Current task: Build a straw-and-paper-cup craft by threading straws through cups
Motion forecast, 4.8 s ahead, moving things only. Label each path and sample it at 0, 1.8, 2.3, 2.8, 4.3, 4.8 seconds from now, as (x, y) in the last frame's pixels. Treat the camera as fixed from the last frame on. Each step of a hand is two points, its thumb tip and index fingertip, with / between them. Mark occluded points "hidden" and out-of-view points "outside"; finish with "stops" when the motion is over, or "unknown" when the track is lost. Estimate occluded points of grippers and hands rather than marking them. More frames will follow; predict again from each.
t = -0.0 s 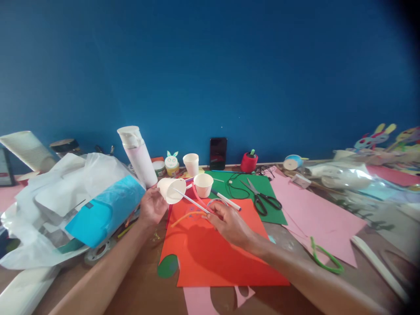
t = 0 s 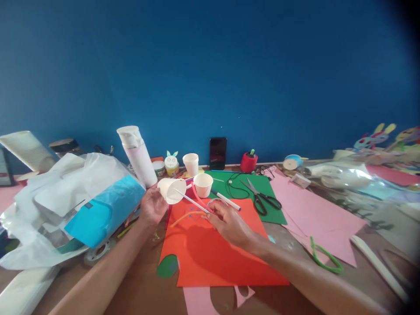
white paper cup with holes: (171, 190) (189, 198) (202, 211) (202, 224) (200, 211) (201, 208)
bundle of pink, white and orange straws: (196, 204) (219, 196) (234, 195) (227, 201) (224, 215) (224, 211)
left hand: (160, 188)/(163, 179) (180, 199)/(183, 188) (194, 216)/(196, 202) (202, 234)/(203, 210) (199, 221)/(202, 201) (200, 216)/(205, 198)
right hand: (211, 214)/(212, 220) (216, 201)/(210, 190) (219, 194)/(215, 196) (212, 205)/(208, 206) (214, 214)/(211, 215) (211, 210)/(207, 210)

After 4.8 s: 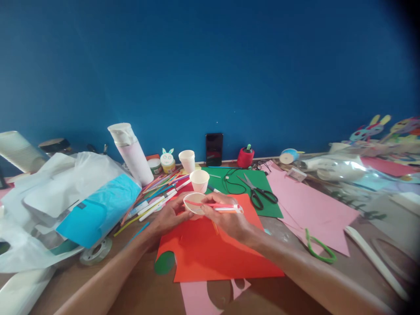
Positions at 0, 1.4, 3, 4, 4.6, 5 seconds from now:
white paper cup with holes: (196, 205) (197, 211) (194, 218) (193, 220) (199, 223) (196, 215)
bundle of pink, white and orange straws: (219, 207) (215, 206) (196, 193) (194, 231) (200, 213) (208, 201)
left hand: (195, 213)/(200, 195) (192, 206)/(197, 199) (188, 204)/(200, 205) (191, 220)/(196, 212) (193, 224)/(202, 210) (198, 227)/(193, 196)
right hand: (205, 206)/(202, 207) (201, 210)/(197, 205) (204, 210)/(205, 215) (205, 222)/(201, 230) (204, 217)/(202, 223) (206, 209)/(207, 220)

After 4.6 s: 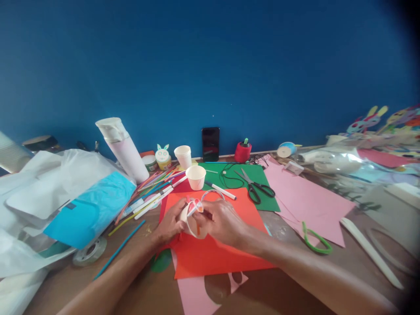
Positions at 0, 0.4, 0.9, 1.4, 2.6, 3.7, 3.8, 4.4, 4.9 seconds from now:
white paper cup with holes: (194, 220) (191, 212) (196, 210) (194, 211) (194, 211) (184, 199) (181, 198) (186, 199) (187, 200)
bundle of pink, white and orange straws: (195, 211) (203, 197) (211, 187) (211, 186) (214, 192) (190, 175) (180, 176) (186, 177) (193, 177)
left hand: (188, 222)/(198, 207) (194, 224)/(188, 193) (193, 213)/(194, 194) (195, 225)/(195, 195) (197, 228)/(196, 196) (186, 209)/(175, 182) (186, 207)/(170, 181) (193, 208)/(180, 185) (195, 209)/(177, 183)
right hand: (199, 214)/(197, 220) (201, 206)/(202, 218) (204, 203)/(205, 216) (203, 200)/(203, 211) (203, 210)/(204, 220) (203, 194)/(202, 199) (201, 196)/(204, 207) (200, 207)/(200, 215) (197, 206)/(200, 210)

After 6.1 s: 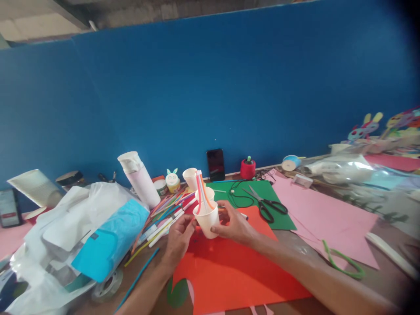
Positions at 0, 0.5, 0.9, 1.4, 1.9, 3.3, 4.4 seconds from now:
white paper cup with holes: (207, 220) (208, 219) (208, 219) (208, 218) (209, 218) (198, 220) (198, 220)
bundle of pink, white and orange straws: (201, 191) (200, 194) (202, 195) (201, 194) (206, 199) (195, 196) (192, 199)
left hand: (196, 221)/(197, 221) (195, 220)/(195, 222) (195, 219)/(195, 222) (195, 219)/(196, 217) (194, 219)/(197, 215) (209, 231)/(202, 216) (207, 231)/(202, 214)
right hand: (213, 230)/(215, 207) (214, 229)/(214, 208) (214, 230)/(212, 208) (213, 231)/(213, 209) (212, 231)/(213, 209) (213, 220)/(208, 218) (214, 221)/(213, 227)

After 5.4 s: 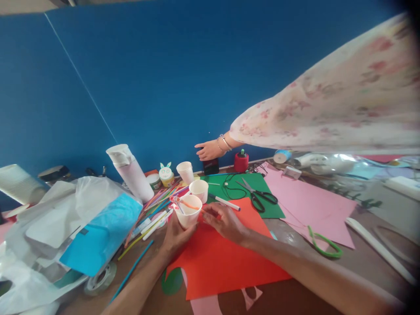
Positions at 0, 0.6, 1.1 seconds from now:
right hand: (205, 215)/(202, 216) (207, 216)/(207, 223) (203, 225)/(202, 229)

